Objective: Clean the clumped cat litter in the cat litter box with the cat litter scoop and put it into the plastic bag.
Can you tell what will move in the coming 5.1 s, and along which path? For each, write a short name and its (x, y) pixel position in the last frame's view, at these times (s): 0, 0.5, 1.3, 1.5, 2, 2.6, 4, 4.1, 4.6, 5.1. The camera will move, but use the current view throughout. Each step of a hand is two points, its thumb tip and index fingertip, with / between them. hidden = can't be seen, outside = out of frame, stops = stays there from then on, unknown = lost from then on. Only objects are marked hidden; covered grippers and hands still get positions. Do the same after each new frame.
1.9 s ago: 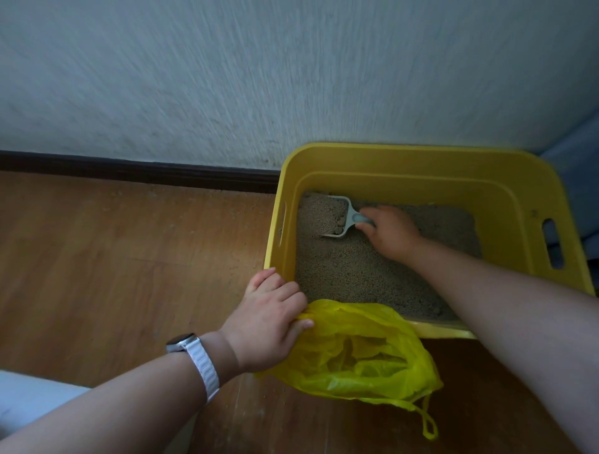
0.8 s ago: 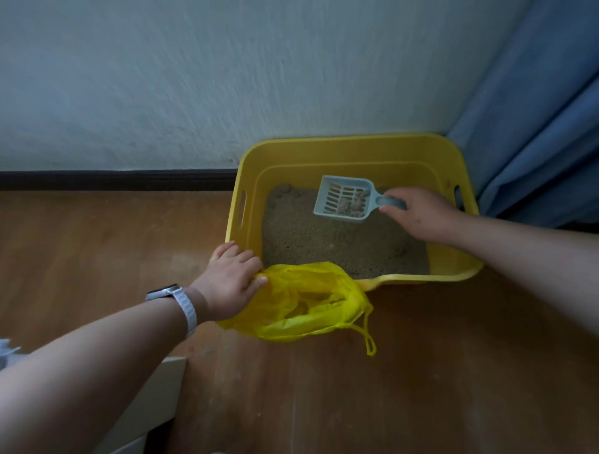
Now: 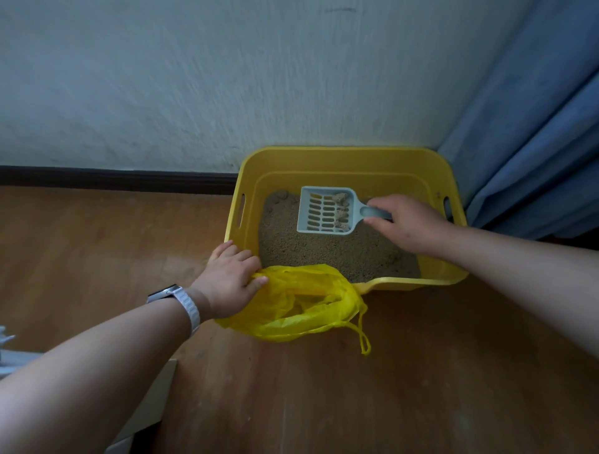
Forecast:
light blue slotted litter scoop: (341, 212) (321, 268) (307, 280) (303, 280) (302, 270) (347, 218) (299, 205) (300, 205) (299, 204) (294, 209)
yellow plastic bag: (296, 302) (296, 311) (287, 312) (282, 314) (280, 316) (280, 309) (284, 302) stops
right hand: (365, 216)/(369, 221) (347, 264)/(343, 248) (341, 267)/(343, 261) (339, 265)/(340, 259) (338, 264)/(343, 255) (366, 221)/(377, 225) (313, 202)/(321, 204) (313, 203)/(320, 203) (314, 203)/(318, 201) (309, 211)/(314, 215)

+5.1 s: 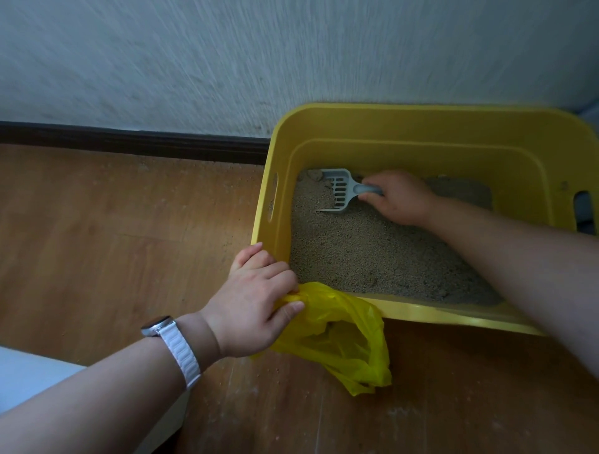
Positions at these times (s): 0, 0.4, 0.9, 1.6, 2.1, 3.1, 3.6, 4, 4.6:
light blue slotted litter scoop: (340, 190) (335, 197) (361, 176) (415, 192) (375, 281) (344, 309) (458, 238) (497, 194) (492, 193)
yellow plastic bag: (331, 334) (332, 336) (330, 338) (325, 340) (314, 344) (315, 347) (314, 346) (319, 343) (324, 337)
left hand: (302, 298)/(291, 295) (303, 298)/(290, 296) (303, 298)/(290, 296) (302, 298)/(289, 292) (296, 294)/(295, 273) (279, 299)/(284, 276) (285, 302)/(281, 283) (289, 302)/(281, 285) (290, 296)/(287, 286)
right hand: (360, 194)/(366, 199) (360, 203)/(369, 207) (393, 188)/(396, 194) (457, 208)/(461, 209) (425, 291)/(420, 269) (420, 309)/(405, 299) (501, 238)/(512, 237) (551, 169)/(556, 177) (512, 167)/(530, 170)

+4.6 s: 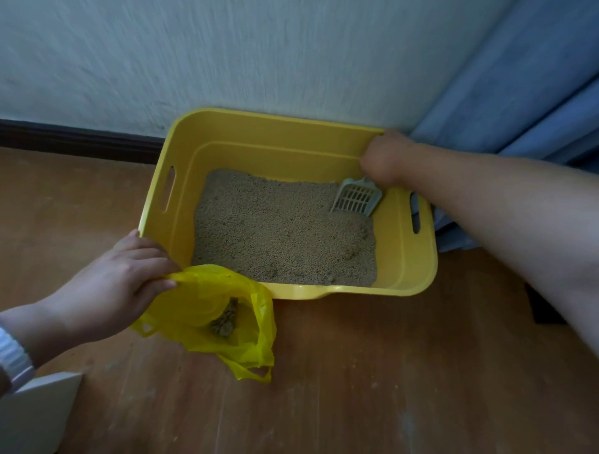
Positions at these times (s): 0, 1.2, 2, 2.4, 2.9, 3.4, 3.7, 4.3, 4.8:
light blue slotted litter scoop: (360, 193) (353, 245) (319, 257) (278, 259) (243, 254) (231, 247) (268, 242) (326, 208) (316, 218)
left hand: (176, 277)/(180, 273) (180, 276)/(182, 272) (179, 276)/(181, 271) (180, 275)/(181, 272) (182, 274)/(183, 272) (182, 274)/(185, 271) (181, 276)/(183, 272) (179, 283)/(192, 264) (173, 289)/(161, 249)
right hand: (371, 172)/(382, 174) (365, 228)/(383, 229) (334, 248)/(349, 255) (292, 256)/(304, 263) (257, 252)/(267, 260) (251, 247)/(265, 258) (287, 243)/(299, 256) (345, 216)/(361, 234) (337, 222)/(352, 241)

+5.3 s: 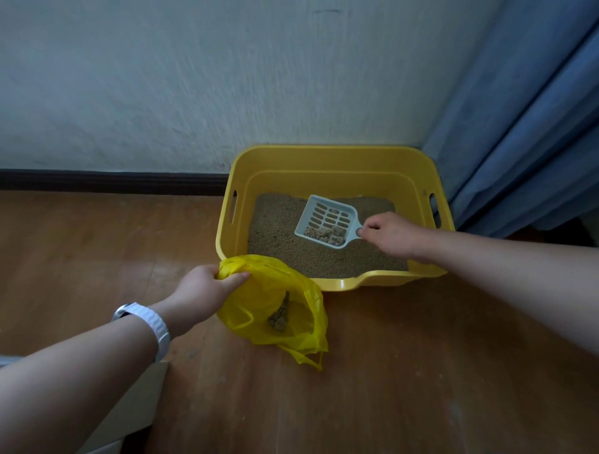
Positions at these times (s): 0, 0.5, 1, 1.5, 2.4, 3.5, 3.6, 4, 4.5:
light blue slotted litter scoop: (339, 225) (326, 240) (290, 280) (262, 310) (294, 316) (362, 225) (383, 229) (376, 235) (328, 235)
yellow plastic bag: (273, 305) (254, 320) (251, 328) (236, 333) (280, 338) (287, 327) (286, 327) (288, 323) (290, 318)
left hand: (247, 271)/(237, 282) (198, 321)/(199, 330) (207, 301)/(202, 305) (194, 321)/(184, 322) (212, 330)/(213, 334) (222, 300)/(223, 303) (221, 293)/(222, 296) (243, 274)/(241, 277) (237, 259)/(239, 279)
right hand: (356, 229)/(370, 242) (344, 241)/(360, 253) (312, 282)/(329, 285) (280, 309)/(291, 310) (326, 301)/(324, 308) (379, 225)/(375, 218) (397, 225)/(393, 219) (385, 229)/(391, 230) (341, 233)/(346, 236)

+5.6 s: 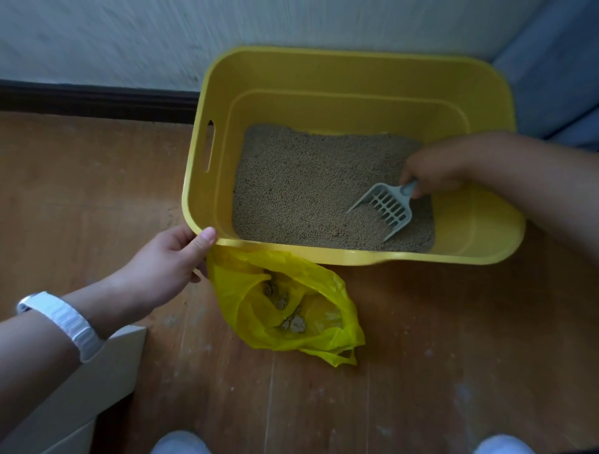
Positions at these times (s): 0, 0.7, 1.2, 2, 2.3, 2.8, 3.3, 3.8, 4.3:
light blue slotted litter scoop: (390, 206) (315, 219) (287, 220) (332, 194) (337, 176) (356, 174) (313, 203) (287, 289) (278, 284)
yellow plastic bag: (285, 302) (285, 303) (286, 305) (288, 307) (287, 307) (283, 316) (275, 321) (277, 331) (272, 323)
left hand: (213, 227)/(219, 248) (214, 226)/(219, 250) (214, 226)/(221, 245) (214, 225)/(221, 245) (214, 224)/(218, 246) (222, 256)/(221, 277) (193, 276)/(196, 289) (196, 296)/(198, 304) (194, 289)/(201, 292)
right hand: (407, 194)/(405, 192) (333, 225)/(346, 228) (300, 227)/(308, 227) (356, 210)/(364, 213) (366, 196)/(372, 200) (379, 198)/(383, 203) (348, 232)/(347, 228) (321, 301)/(324, 282) (348, 276)/(338, 273)

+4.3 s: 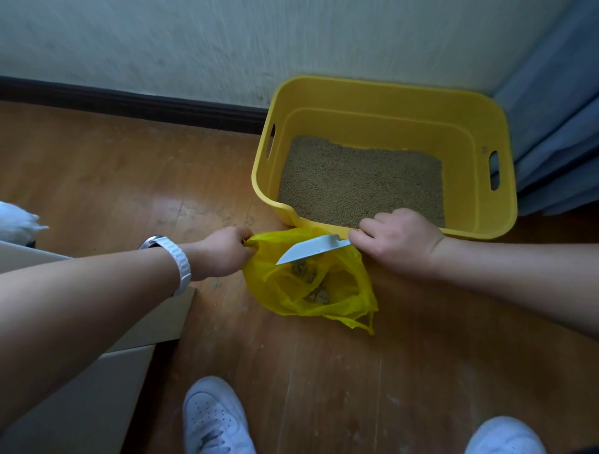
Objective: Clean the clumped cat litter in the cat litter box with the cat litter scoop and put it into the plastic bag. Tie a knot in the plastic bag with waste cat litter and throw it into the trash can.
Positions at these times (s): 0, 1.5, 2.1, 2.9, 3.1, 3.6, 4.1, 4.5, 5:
light blue slotted litter scoop: (317, 246) (352, 203) (356, 206) (356, 206) (356, 206) (356, 206) (356, 206) hidden hidden
yellow plastic bag: (309, 279) (313, 275) (318, 275) (318, 269) (320, 265) (362, 246) (420, 220) (469, 215) (454, 221)
left hand: (252, 244)/(256, 248) (258, 244)/(256, 250) (276, 259)/(267, 245) (271, 262)/(262, 261) (284, 248)/(278, 243) (346, 189)/(339, 202) (422, 144)/(425, 154) (474, 146)/(484, 150) (468, 179)/(478, 182)
right hand: (375, 238)/(367, 239) (355, 218)/(376, 220) (355, 251)/(358, 248) (356, 318)/(357, 284) (373, 298)/(363, 286) (418, 256)/(411, 245) (493, 166)/(483, 164) (514, 136)/(506, 128) (488, 170)/(470, 157)

